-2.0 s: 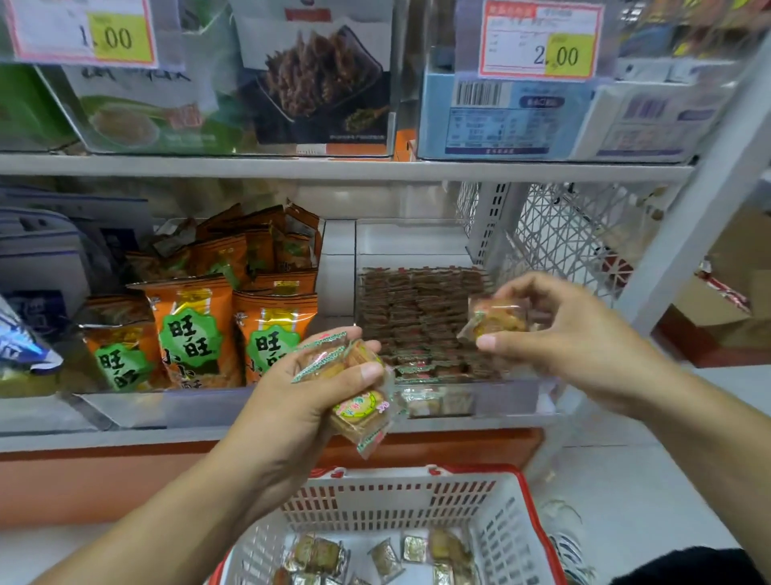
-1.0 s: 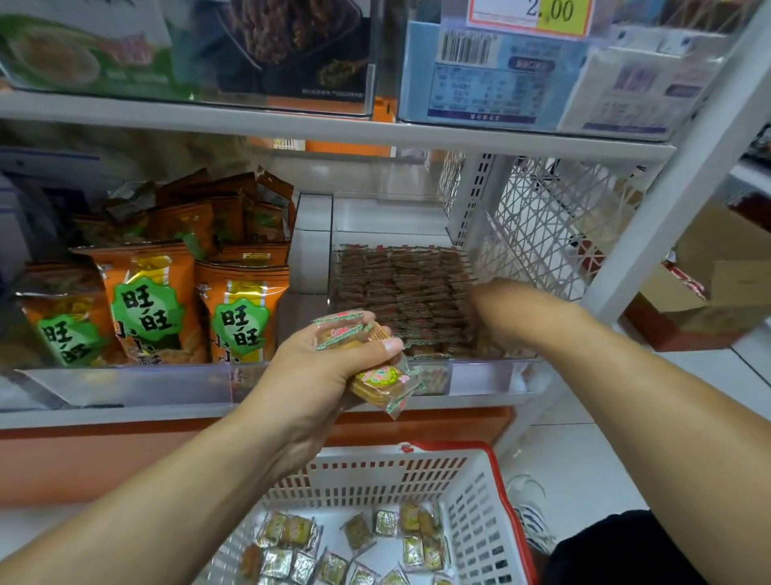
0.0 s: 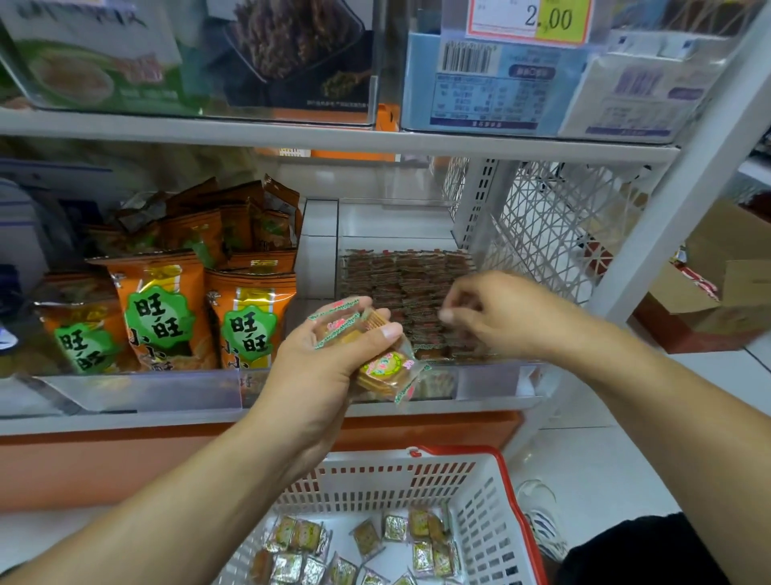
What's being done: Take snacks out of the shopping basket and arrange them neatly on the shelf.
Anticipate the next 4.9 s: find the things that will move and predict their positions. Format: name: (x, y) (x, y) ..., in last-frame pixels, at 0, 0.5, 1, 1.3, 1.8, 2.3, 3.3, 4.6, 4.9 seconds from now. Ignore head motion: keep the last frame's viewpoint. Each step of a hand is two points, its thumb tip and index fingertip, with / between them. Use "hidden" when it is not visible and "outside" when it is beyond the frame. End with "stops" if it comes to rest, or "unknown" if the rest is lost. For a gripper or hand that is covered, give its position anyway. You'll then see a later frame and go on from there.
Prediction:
small yellow-label snack packet: (388, 369) (409, 388) (504, 331) hidden hidden hidden hidden hidden hidden
bunch of small wrapped snack packets: (343, 326) (333, 312) (352, 334) (369, 339) (352, 336) (346, 325) (381, 381) (358, 252) (358, 247)
left hand: (395, 338)/(375, 300) (379, 332)/(357, 279) (396, 354)/(378, 305) (414, 360)/(396, 314) (400, 361)/(383, 313) (393, 353)/(373, 299) (374, 311)/(391, 311) (406, 367)/(389, 298) (401, 376)/(392, 306)
right hand: (438, 321)/(451, 321) (408, 394)/(410, 370) (511, 324)/(482, 315) (514, 336)/(500, 342) (500, 343)/(491, 341) (445, 303)/(449, 303) (383, 407)/(366, 317) (353, 257)/(359, 233) (371, 254)/(382, 217)

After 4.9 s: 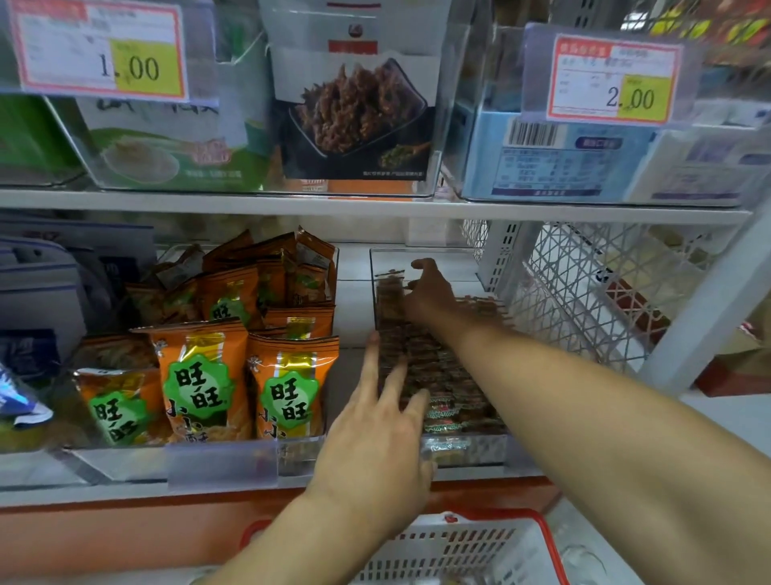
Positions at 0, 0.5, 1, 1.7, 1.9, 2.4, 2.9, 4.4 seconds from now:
bunch of small wrapped snack packets: hidden hidden outside outside outside outside outside (463, 389)
small yellow-label snack packet: hidden hidden hidden hidden hidden hidden outside (395, 421)
left hand: (450, 446)/(436, 366) (434, 475)/(440, 380) outside outside outside outside outside (447, 423)/(433, 370)
right hand: (403, 303)/(413, 264) (403, 294)/(413, 276) outside outside outside outside outside (470, 390)/(436, 375)

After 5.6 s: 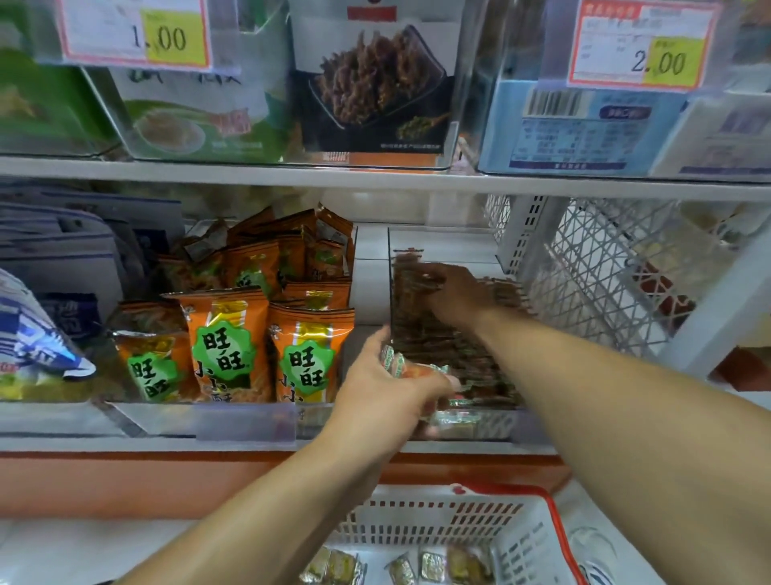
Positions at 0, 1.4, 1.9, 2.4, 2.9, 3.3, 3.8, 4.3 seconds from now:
small yellow-label snack packet: (422, 373) (468, 321) (431, 369) (427, 394) (464, 356) (465, 368) (447, 370) (419, 301)
small yellow-label snack packet: (395, 362) (408, 369) (388, 372) (392, 391) (398, 368) (420, 366) (423, 381) (413, 306)
left hand: (464, 382)/(404, 318) (401, 336)/(432, 335) (383, 321)/(429, 353) (408, 359)/(440, 350) (387, 413)/(420, 332) (423, 377)/(454, 382) (414, 344)/(450, 356) (414, 373)/(417, 310)
right hand: (413, 304)/(412, 272) (473, 318)/(450, 311) (447, 367)/(437, 355) (430, 401)/(420, 358) (468, 377)/(487, 326) (465, 377)/(461, 323) (443, 392)/(433, 324) (428, 319)/(415, 282)

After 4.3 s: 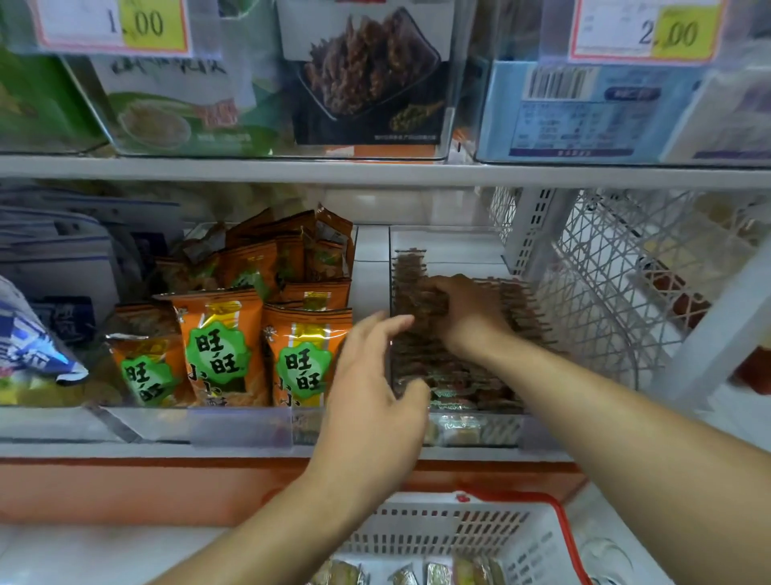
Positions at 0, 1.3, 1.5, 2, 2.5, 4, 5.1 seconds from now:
bunch of small wrapped snack packets: hidden outside outside outside outside hidden (517, 357)
bunch of small wrapped snack packets: hidden hidden hidden hidden hidden (429, 480) (446, 367)
left hand: (414, 375)/(417, 309) outside outside outside outside (446, 523)/(470, 499) (468, 371)/(470, 352)
right hand: (430, 319)/(418, 282) outside outside outside outside unknown

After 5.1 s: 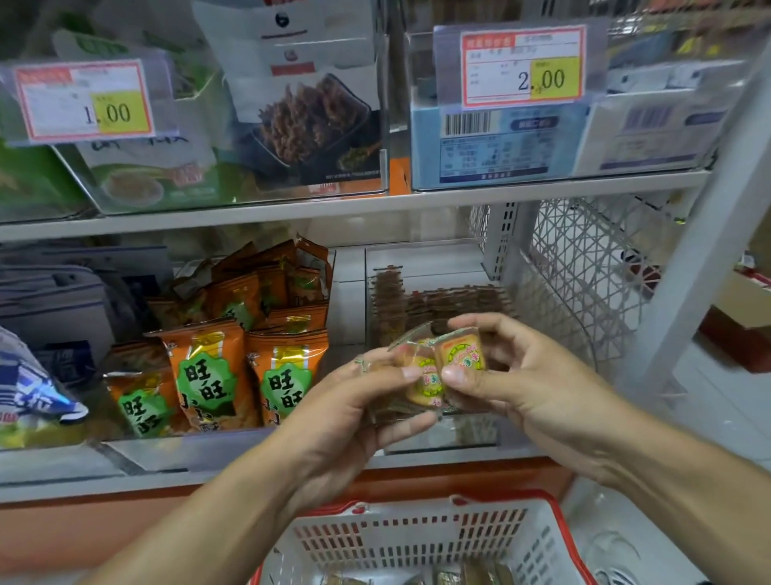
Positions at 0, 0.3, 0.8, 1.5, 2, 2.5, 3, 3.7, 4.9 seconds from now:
bunch of small wrapped snack packets: (460, 358) (458, 350) (444, 357) (437, 360) (446, 336) (435, 354) (444, 317) (416, 284) (418, 281)
bunch of small wrapped snack packets: (407, 374) (391, 359) (391, 358) (386, 347) (372, 354) (382, 367) (386, 377) (393, 374) (415, 426)
left hand: (425, 375)/(429, 358) (400, 355)/(408, 344) (405, 364)/(408, 348) (399, 355)/(401, 331) (368, 337)/(375, 335) (373, 335)/(403, 340) (401, 343)/(387, 321) (422, 347)/(371, 325) (398, 336)/(459, 400)
right hand: (449, 380)/(442, 332) (458, 355)/(438, 323) (442, 365)/(437, 347) (430, 372)/(411, 367) (446, 352)/(421, 344) (437, 362)/(411, 356) (436, 341)/(454, 299) (412, 287)/(420, 260) (413, 426)/(396, 383)

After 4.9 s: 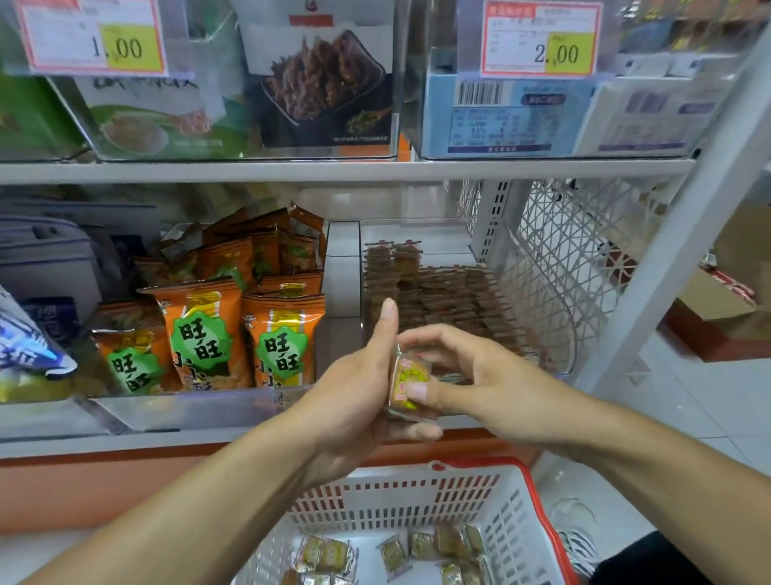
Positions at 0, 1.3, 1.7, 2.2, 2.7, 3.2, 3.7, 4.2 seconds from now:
bunch of small wrapped snack packets: (410, 386) (407, 276) (409, 292) stops
left hand: (399, 300)/(452, 363) (433, 385)/(420, 333) (427, 429)/(428, 421) outside outside outside outside outside
right hand: (407, 387)/(392, 347) (404, 278)/(399, 256) (438, 311)/(414, 315) outside outside outside outside outside

